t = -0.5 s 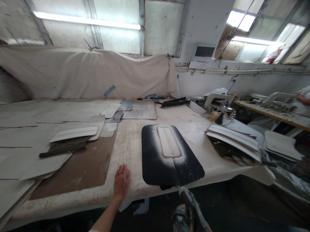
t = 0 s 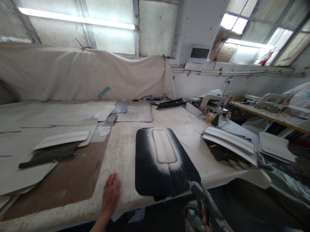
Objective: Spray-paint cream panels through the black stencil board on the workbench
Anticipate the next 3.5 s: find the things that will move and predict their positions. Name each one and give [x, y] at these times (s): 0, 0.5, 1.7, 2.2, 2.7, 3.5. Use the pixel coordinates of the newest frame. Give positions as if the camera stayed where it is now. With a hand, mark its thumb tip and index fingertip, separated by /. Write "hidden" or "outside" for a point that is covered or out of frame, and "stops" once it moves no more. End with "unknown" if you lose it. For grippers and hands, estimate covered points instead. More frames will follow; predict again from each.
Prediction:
metal spray gun with green hose: hidden [199, 176] [177, 137] [169, 136] [169, 142] hidden

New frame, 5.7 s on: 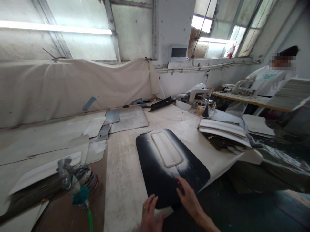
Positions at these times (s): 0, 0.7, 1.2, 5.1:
black stencil board half: [152, 169] [151, 166] [142, 150] hidden
black stencil board half: [190, 164] [209, 158] [184, 153] hidden
left hand: [161, 213]/[157, 199] [171, 176]/[172, 174] [140, 139]/[141, 139] unknown
right hand: [181, 189]/[176, 178] [201, 180]/[195, 173] [200, 164]/[197, 160] unknown

